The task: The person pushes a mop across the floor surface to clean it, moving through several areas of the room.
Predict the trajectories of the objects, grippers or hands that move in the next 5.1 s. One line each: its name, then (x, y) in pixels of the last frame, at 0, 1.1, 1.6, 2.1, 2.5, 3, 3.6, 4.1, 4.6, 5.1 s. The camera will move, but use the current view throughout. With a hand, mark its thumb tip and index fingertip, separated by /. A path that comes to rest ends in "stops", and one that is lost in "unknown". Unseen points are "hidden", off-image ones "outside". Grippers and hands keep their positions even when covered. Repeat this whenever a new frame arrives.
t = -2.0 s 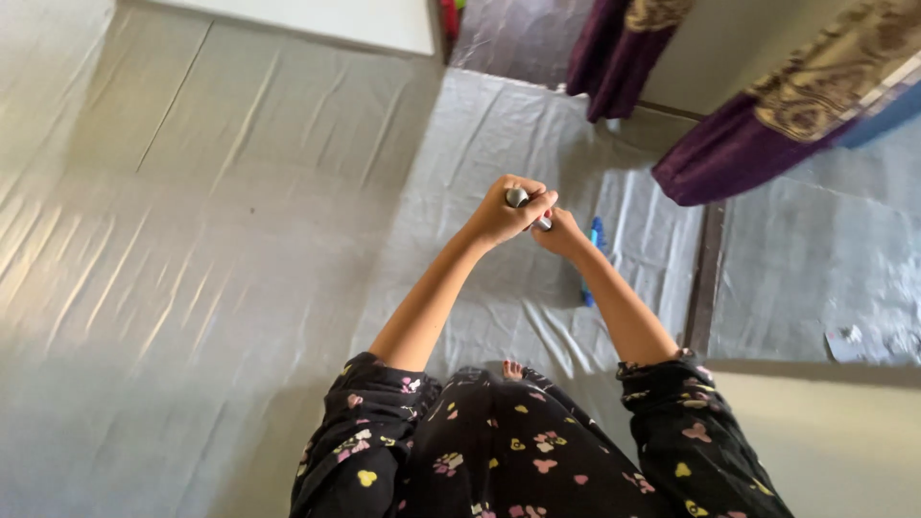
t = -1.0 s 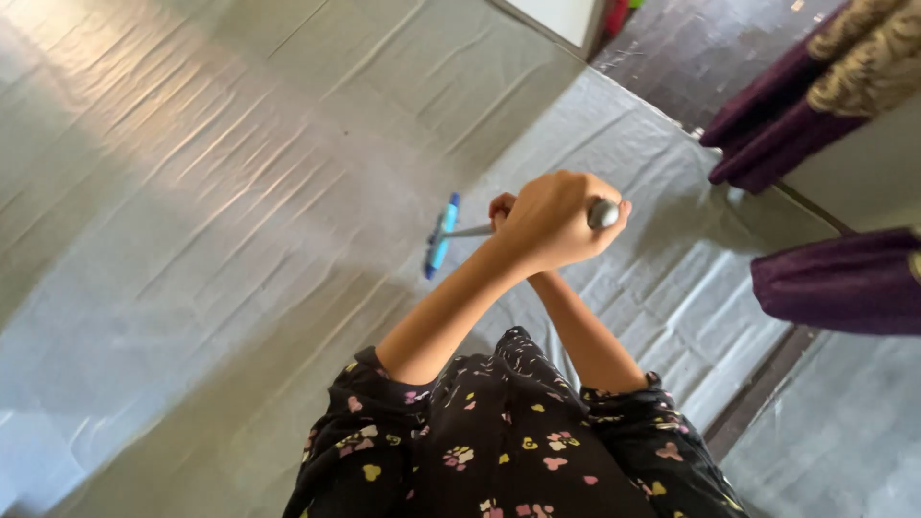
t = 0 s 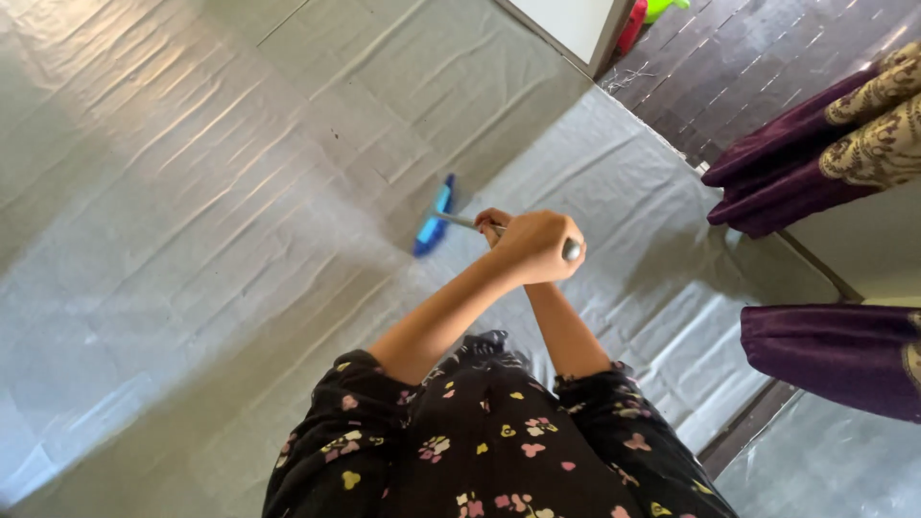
blue broom-style mop with metal handle: (472, 223) (654, 156) (572, 120) (670, 85) (664, 66) (633, 15) (639, 31) (552, 50) outside outside
left hand: (577, 250)/(569, 253) (695, 106)/(684, 124) (684, 143)/(677, 148) (734, 57)/(726, 66) (745, 37)/(717, 60) outside outside (586, 10)/(573, 22) outside outside
right hand: (479, 217)/(476, 216) (621, 174)/(619, 162) (562, 130)/(559, 133) (658, 73)/(640, 91) (684, 44)/(651, 70) (563, 53)/(565, 38) (619, 60)/(612, 54) (495, 94)/(493, 94) (534, 2)/(527, 1) (588, 4)/outside

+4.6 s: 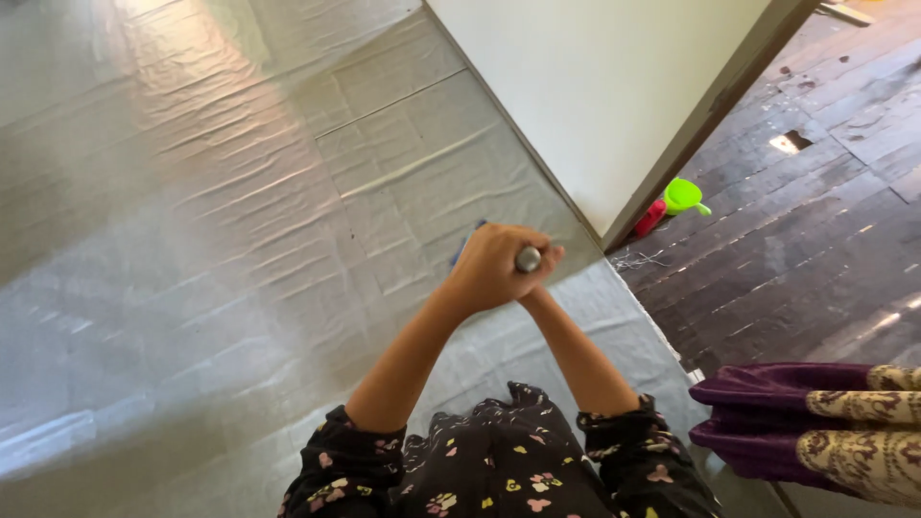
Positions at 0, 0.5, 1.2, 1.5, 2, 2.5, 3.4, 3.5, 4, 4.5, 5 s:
blue broom-style mop with metal handle: (521, 259) (575, 228) (536, 173) (544, 144) (523, 177) (432, 182) (500, 156) (495, 158) (415, 157) (411, 94) (451, 96)
left hand: (554, 256)/(534, 265) (562, 188)/(573, 156) (559, 157)/(550, 105) (558, 116)/(548, 57) (508, 129)/(517, 131) (501, 180)/(501, 180) (472, 115)/(479, 121) (471, 110)/(476, 117) (469, 168)/(471, 169) (409, 59)/(416, 52) (432, 47)/(437, 51)
right hand: (490, 251)/(487, 245) (567, 236)/(548, 218) (497, 171)/(485, 148) (503, 184)/(485, 135) (517, 199)/(514, 199) (439, 192)/(432, 193) (498, 176)/(484, 171) (493, 182)/(484, 178) (422, 171)/(422, 175) (410, 117)/(402, 107) (451, 126)/(442, 123)

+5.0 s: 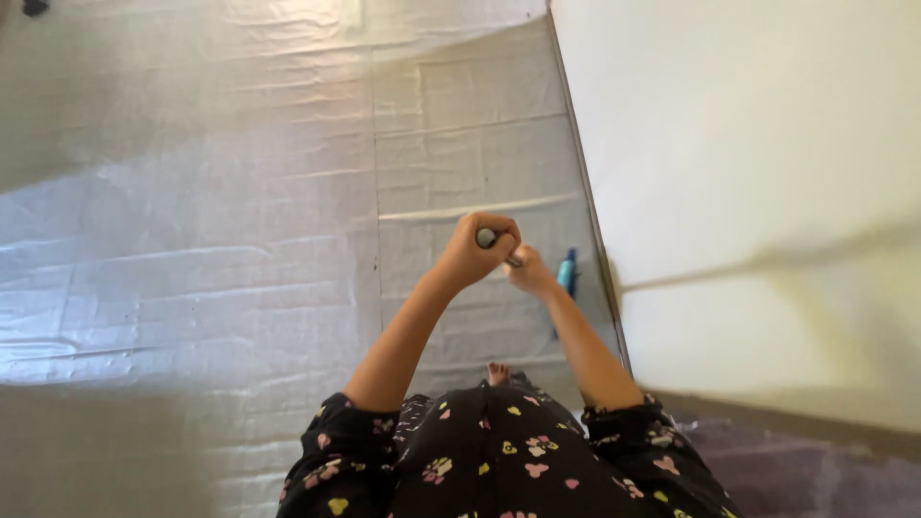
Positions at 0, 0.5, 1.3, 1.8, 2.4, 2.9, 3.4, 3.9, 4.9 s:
blue broom-style mop with metal handle: (515, 262) (469, 200) (508, 186) (480, 151) (620, 217) (585, 194) (405, 148) (355, 245) (165, 361)
left hand: (508, 240)/(513, 247) (541, 240)/(543, 242) (500, 147)/(505, 153) (549, 172)/(550, 175) (657, 134)/(649, 145) (609, 177)/(616, 182) (470, 140)/(468, 132) (322, 164)/(334, 158) (73, 378)/(88, 380)
right hand: (507, 264)/(498, 255) (461, 202)/(463, 204) (495, 200)/(491, 202) (478, 167)/(478, 172) (596, 224)/(590, 229) (550, 193)/(542, 192) (407, 164)/(407, 162) (346, 243)/(342, 235) (210, 393)/(209, 386)

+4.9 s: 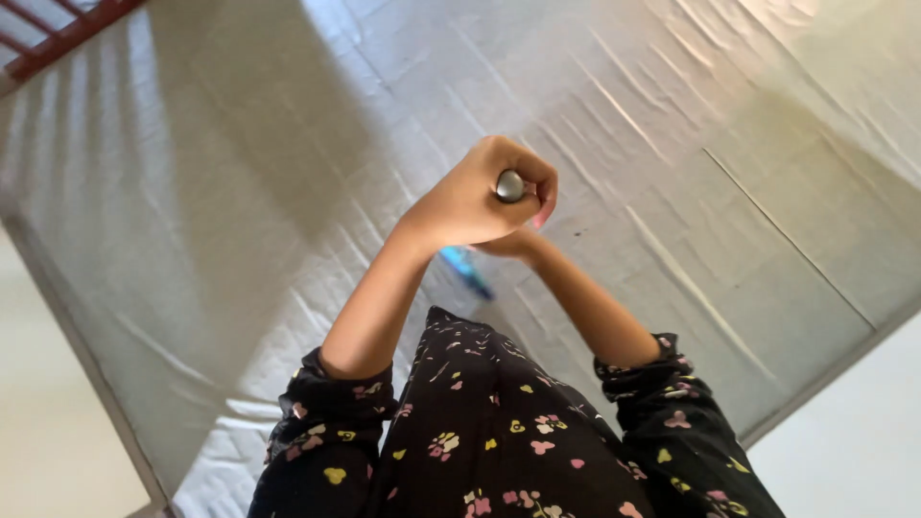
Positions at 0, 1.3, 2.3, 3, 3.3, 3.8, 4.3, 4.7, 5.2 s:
blue broom-style mop with metal handle: (501, 209) (451, 197) (460, 141) (440, 46) (354, 54) (359, 83) (456, 45) (281, 28) outside
left hand: (522, 208)/(526, 221) (443, 202)/(449, 217) (459, 130)/(465, 131) (400, 1)/(408, 8) (351, 16)/(357, 22) (342, 44)/(348, 42) (407, 53)/(410, 53) outside outside
right hand: (458, 231)/(460, 223) (462, 210)/(465, 205) (462, 160)/(464, 154) (429, 83)/(425, 78) (327, 94)/(320, 91) (378, 120)/(376, 115) (456, 68)/(459, 58) (297, 59)/(298, 53) (315, 34)/(314, 30)

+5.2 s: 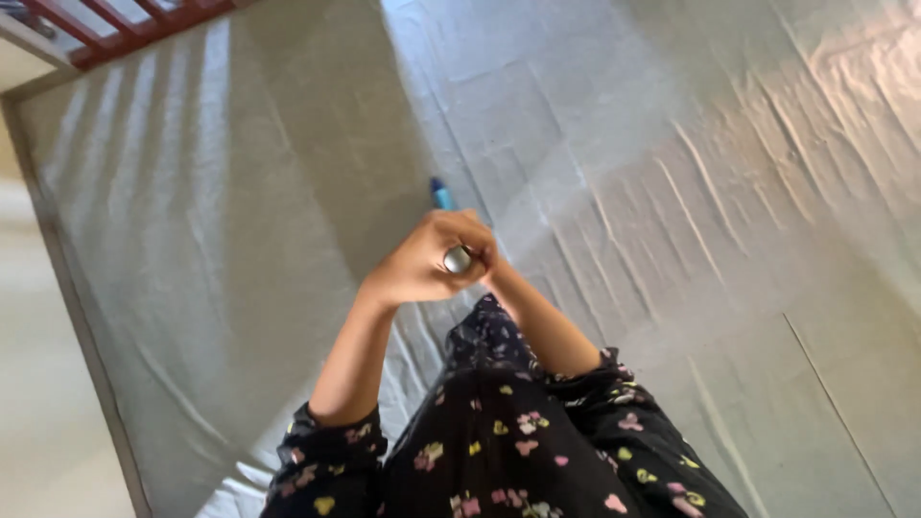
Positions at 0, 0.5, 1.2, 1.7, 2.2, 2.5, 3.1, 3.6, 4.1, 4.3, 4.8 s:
blue broom-style mop with metal handle: (456, 253) (618, 177) (461, 98) (505, 98) (502, 11) outside outside outside outside outside outside
left hand: (476, 263)/(483, 266) (575, 193)/(579, 198) (489, 58)/(499, 60) (510, 69)/(517, 67) outside outside outside outside outside outside outside
right hand: (438, 237)/(438, 231) (592, 189)/(595, 186) (439, 100)/(428, 88) (504, 123)/(507, 118) (494, 45)/(493, 39) (343, 18)/(337, 8) (388, 37)/(393, 32) outside outside outside outside

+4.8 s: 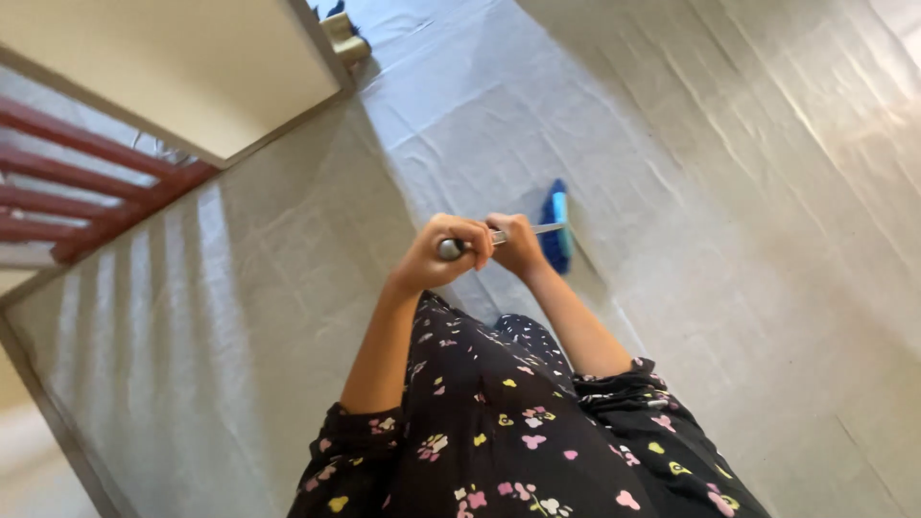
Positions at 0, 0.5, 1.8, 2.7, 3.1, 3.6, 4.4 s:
blue broom-style mop with metal handle: (504, 236) (460, 211) (510, 150) (228, 96) (405, 65) (373, 23) outside
left hand: (469, 256)/(475, 262) (379, 224)/(376, 230) (455, 163)/(461, 168) (198, 64)/(203, 66) (363, 51)/(364, 53) outside outside
right hand: (480, 236)/(486, 232) (453, 211)/(449, 208) (500, 159)/(501, 156) (248, 123)/(241, 111) (397, 87)/(402, 81) (383, 55)/(377, 50) (268, 38)/(260, 17)

